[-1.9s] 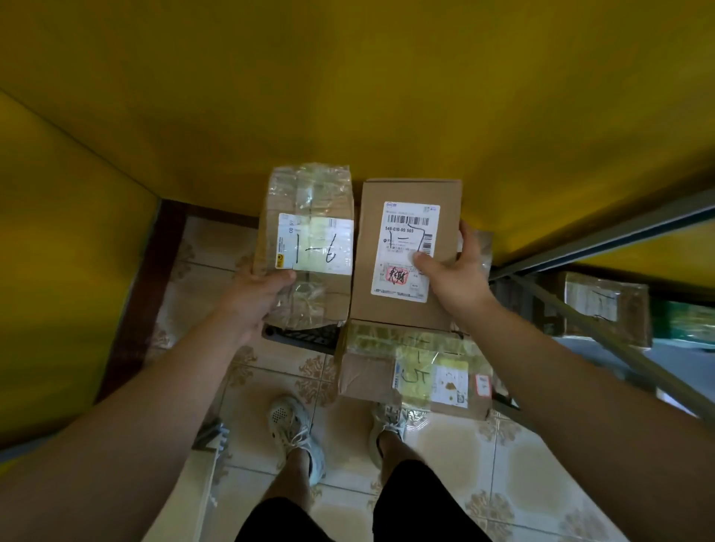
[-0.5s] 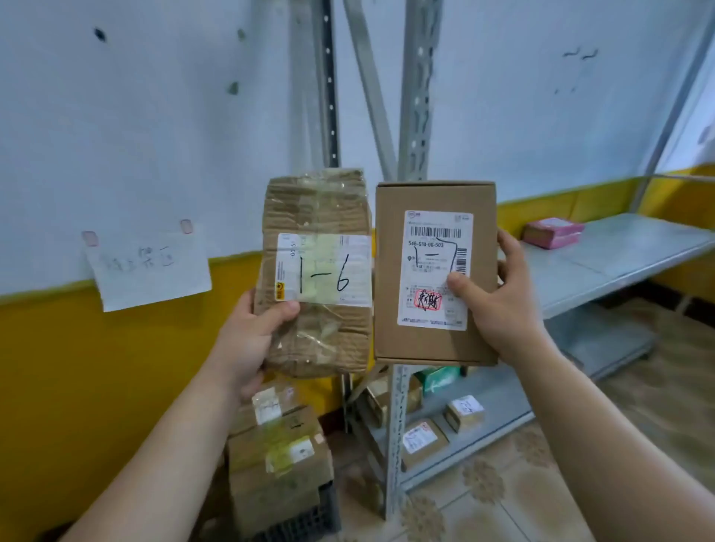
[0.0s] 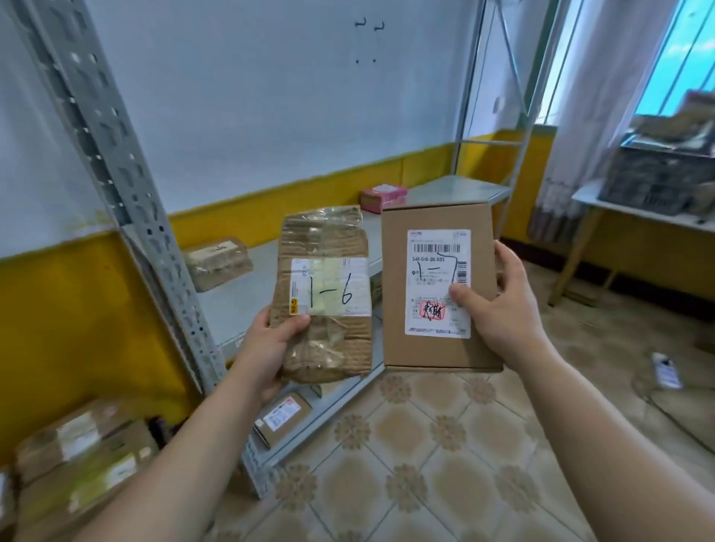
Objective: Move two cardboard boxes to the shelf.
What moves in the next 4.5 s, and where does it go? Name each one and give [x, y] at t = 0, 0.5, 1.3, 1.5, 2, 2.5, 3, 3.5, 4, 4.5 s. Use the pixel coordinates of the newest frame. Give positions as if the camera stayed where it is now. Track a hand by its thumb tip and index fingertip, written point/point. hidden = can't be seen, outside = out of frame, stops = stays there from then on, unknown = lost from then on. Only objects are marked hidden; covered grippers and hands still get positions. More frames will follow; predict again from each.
tape-wrapped cardboard box marked 1-6: [324, 294] [365, 283] [362, 295] [365, 307] [364, 292] [410, 267] [401, 315] [363, 344] [347, 369] [355, 358]
flat brown box marked 1-7: [440, 286] [441, 269] [411, 258] [408, 265] [411, 262] [452, 243] [433, 280] [397, 319] [373, 345] [374, 344]
left hand: [308, 319]/[302, 305] [357, 297]/[348, 290] [375, 303]/[360, 301] [379, 315]/[366, 314] [371, 299]/[360, 296] [418, 273]/[411, 269] [412, 315]/[399, 318] [367, 346]/[361, 345] [354, 370]/[346, 375] [358, 364]/[352, 364]
right hand: [454, 284]/[494, 241] [449, 262]/[470, 234] [418, 251]/[414, 228] [417, 259]/[408, 235] [419, 256]/[418, 235] [459, 238]/[457, 222] [437, 275]/[430, 259] [400, 312]/[396, 298] [377, 343]/[373, 329] [378, 341]/[379, 328]

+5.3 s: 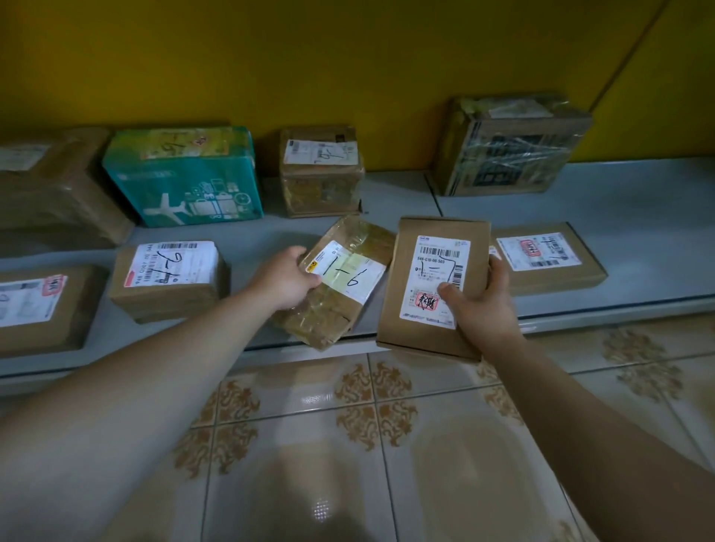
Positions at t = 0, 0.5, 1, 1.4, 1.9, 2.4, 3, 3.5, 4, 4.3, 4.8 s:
tape-wrapped cardboard box marked 1-6: [338, 282] [342, 269] [340, 274] [331, 271] [314, 282] stops
flat brown box marked 1-7: [436, 286] [445, 284] [462, 280] [432, 274] [435, 224] hidden hidden outside [697, 239] [705, 238] [700, 223]
left hand: [327, 274]/[308, 249] [322, 321]/[323, 246] [304, 313]/[327, 248] [335, 300]/[327, 242] [385, 238]/[377, 239] unknown
right hand: [445, 283]/[491, 254] [457, 285]/[498, 259] [475, 277]/[518, 258] [446, 273]/[486, 248] [448, 251]/[500, 211] unknown

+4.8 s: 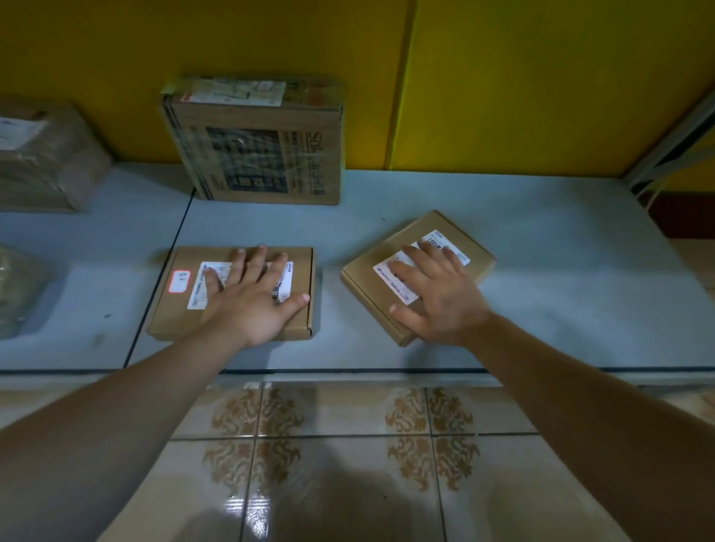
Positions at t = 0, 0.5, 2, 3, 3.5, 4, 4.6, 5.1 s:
flat brown box marked 1-7: [418, 274] [420, 224] [412, 188] [409, 185] [409, 185] [412, 188] [408, 190] [412, 171]
taped cardboard box with black print: [259, 141] [259, 141] [259, 141] [232, 142] [234, 143] [241, 148] stops
left hand: [304, 289]/[282, 247] [303, 290]/[282, 247] [306, 294]/[283, 249] [306, 290]/[284, 246] [305, 290]/[285, 246] [305, 291]/[284, 247] [307, 297]/[285, 252] [279, 359]/[264, 293]
right hand: [389, 303]/[392, 262] [375, 239]/[397, 218] [371, 216]/[391, 183] [299, 154]/[323, 98] [304, 143]/[303, 96] [356, 203]/[381, 178] [352, 213]/[380, 177] [388, 280]/[423, 243]

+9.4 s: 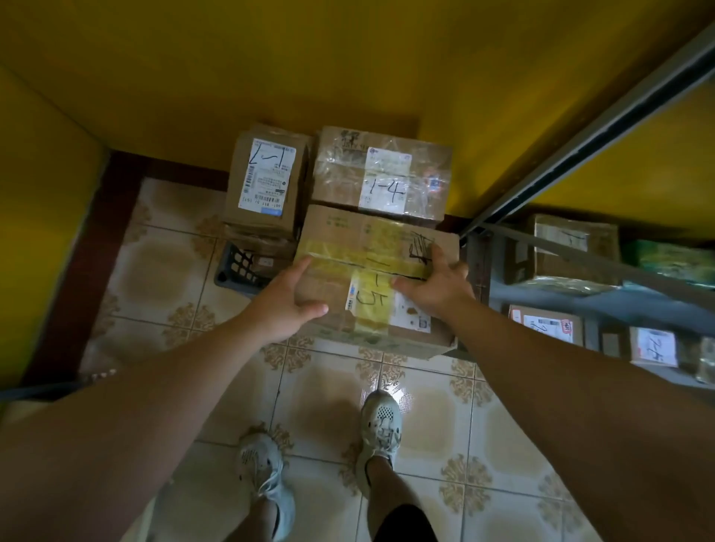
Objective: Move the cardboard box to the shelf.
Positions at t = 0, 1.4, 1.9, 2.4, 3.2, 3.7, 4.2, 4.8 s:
large yellow-taped box marked 1-5: [378, 279] hidden hidden hidden hidden hidden hidden outside

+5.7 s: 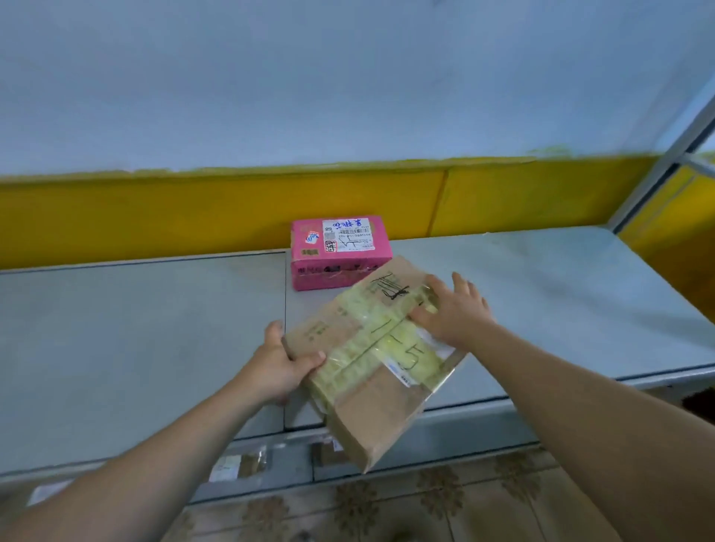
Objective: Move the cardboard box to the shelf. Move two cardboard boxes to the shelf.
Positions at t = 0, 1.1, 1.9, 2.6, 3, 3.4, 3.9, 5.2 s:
large yellow-taped box marked 1-5: [380, 355] [366, 339] [368, 346] [368, 346] [373, 344] [372, 338] [365, 328] hidden
left hand: [321, 351]/[282, 321] [332, 328]/[304, 296] [308, 258]/[300, 245] [317, 246]/[302, 231] [318, 290]/[302, 261] [327, 335]/[290, 300] [324, 329]/[284, 293] outside
right hand: [410, 304]/[428, 273] [393, 309]/[418, 278] [369, 245]/[386, 229] [359, 232]/[373, 214] [378, 258]/[394, 236] [394, 307]/[417, 279] [390, 297]/[412, 273] outside

